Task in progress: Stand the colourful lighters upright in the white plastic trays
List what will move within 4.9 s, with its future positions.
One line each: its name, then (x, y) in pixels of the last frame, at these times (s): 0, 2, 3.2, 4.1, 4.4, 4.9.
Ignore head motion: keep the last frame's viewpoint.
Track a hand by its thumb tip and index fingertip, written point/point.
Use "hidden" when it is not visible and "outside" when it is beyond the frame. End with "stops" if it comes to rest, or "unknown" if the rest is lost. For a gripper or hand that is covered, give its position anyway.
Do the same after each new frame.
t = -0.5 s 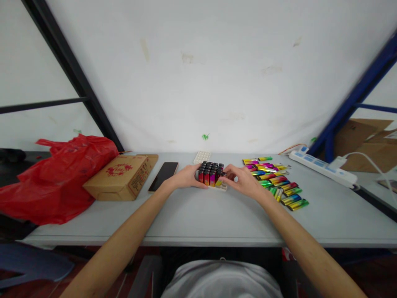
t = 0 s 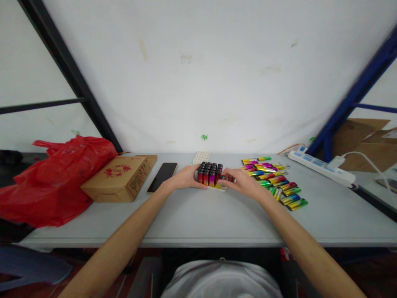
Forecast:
pile of colourful lighters: (274, 180) (258, 182) (263, 182) stops
silver and gold lighter: hidden hidden (239, 159) (234, 166) (233, 167) (231, 163)
right hand: (218, 182)/(221, 181) (249, 157)/(250, 155) (233, 160)/(232, 156) (224, 165)/(232, 176) (226, 168)/(234, 177) (227, 164)/(228, 171)

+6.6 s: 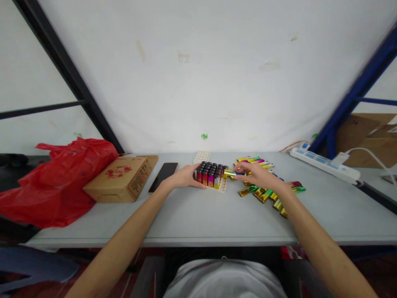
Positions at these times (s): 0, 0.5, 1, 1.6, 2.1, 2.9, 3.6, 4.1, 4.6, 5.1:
blue and gold lighter: (236, 175) (238, 165) (240, 163) (238, 167) (234, 164) (225, 174) stops
right hand: (234, 177)/(234, 174) (237, 157)/(235, 165) (230, 160)/(237, 171) (230, 164)/(238, 174) (229, 163)/(227, 168) (223, 175)/(227, 178) (239, 173)/(237, 171) (235, 170)/(234, 172) (232, 164)/(241, 170) (235, 159)/(239, 171)

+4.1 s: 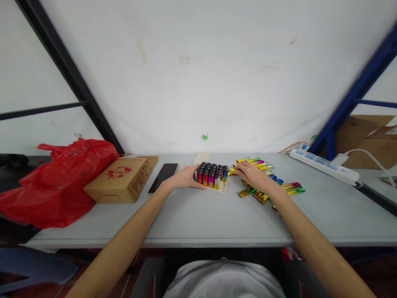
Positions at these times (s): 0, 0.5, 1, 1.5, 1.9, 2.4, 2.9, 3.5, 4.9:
green and gold lighter: (237, 170) (241, 166) (239, 166) (237, 170) (237, 170) (234, 170) (225, 178) stops
red and gold lighter: hidden (232, 174) (232, 174) (232, 174) (232, 174) hidden hidden (235, 173) (240, 164)
right hand: (236, 171)/(234, 173) (233, 165)/(242, 171) (235, 160)/(239, 172) (233, 163)/(239, 176) (236, 158)/(237, 176) (230, 169)/(231, 171) (225, 177)/(230, 177) (235, 168)/(233, 169) (232, 161)/(235, 168)

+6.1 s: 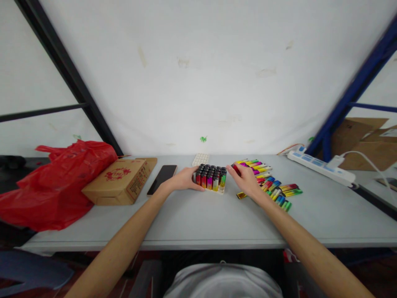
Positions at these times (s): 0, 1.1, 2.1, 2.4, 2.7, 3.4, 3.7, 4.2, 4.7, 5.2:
red and gold lighter: (236, 170) (224, 181) stops
magenta and gold lighter: hidden hidden hidden (244, 168) (241, 168) (242, 164) (241, 164) (237, 161) (240, 165) (239, 171)
right hand: (227, 166)/(236, 176) (223, 178)/(224, 177) (224, 176)/(222, 174) (240, 167)/(238, 167) (240, 171)/(236, 166) (237, 163)/(239, 162) (240, 157)/(239, 154) (237, 162)/(240, 159) (234, 159)/(236, 167) (237, 162)/(241, 176)

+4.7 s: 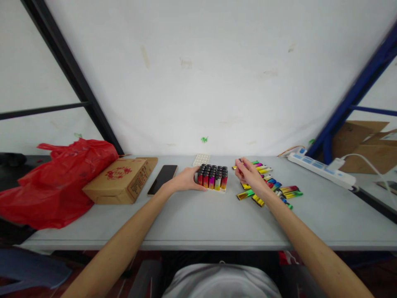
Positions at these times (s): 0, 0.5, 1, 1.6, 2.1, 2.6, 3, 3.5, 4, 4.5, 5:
white tray filled with lighters: (212, 179) (212, 179) (212, 179) (212, 179) (212, 179) (212, 179) (213, 178) (212, 178) (216, 176) (222, 165) (223, 158)
magenta and gold lighter: (241, 166) (240, 172) (238, 171) (233, 179) (226, 180) (224, 183) (224, 184) (224, 184) (227, 181) (232, 167) (232, 161)
green and gold lighter: (246, 195) (246, 195) (246, 195) (246, 195) (246, 195) (246, 195) (246, 195) (240, 184) (243, 167) stops
left hand: (206, 191)/(207, 172) (206, 191)/(206, 173) (206, 191)/(206, 173) (206, 191)/(207, 171) (207, 191)/(207, 172) (207, 191)/(207, 171) (207, 191)/(207, 173) (206, 191)/(207, 172) (211, 189)/(210, 171) (217, 176)/(213, 157) (218, 168)/(214, 155)
right hand: (235, 160)/(237, 168) (238, 163)/(241, 177) (235, 160)/(235, 175) (225, 175)/(227, 177) (221, 180)/(228, 180) (219, 183)/(231, 185) (235, 192)/(237, 191) (234, 192)/(235, 189) (238, 168)/(239, 169) (237, 166)/(236, 167) (240, 165)/(241, 169)

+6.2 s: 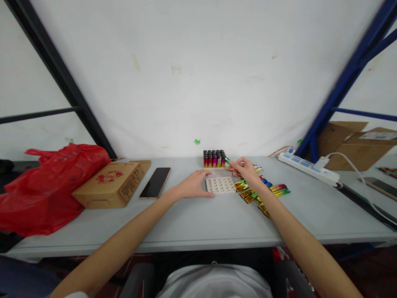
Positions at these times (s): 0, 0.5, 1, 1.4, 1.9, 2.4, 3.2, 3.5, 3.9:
green and gold lighter: (230, 162) (227, 166) (226, 172) (222, 169) (214, 176) (210, 176) (207, 175) stops
right hand: (230, 161)/(237, 164) (221, 165)/(224, 171) (217, 170)/(225, 179) (217, 168)/(219, 176) (213, 172)/(217, 178) (209, 177)/(211, 177) (234, 171)/(235, 174) (234, 173)/(235, 172) (230, 163)/(230, 164)

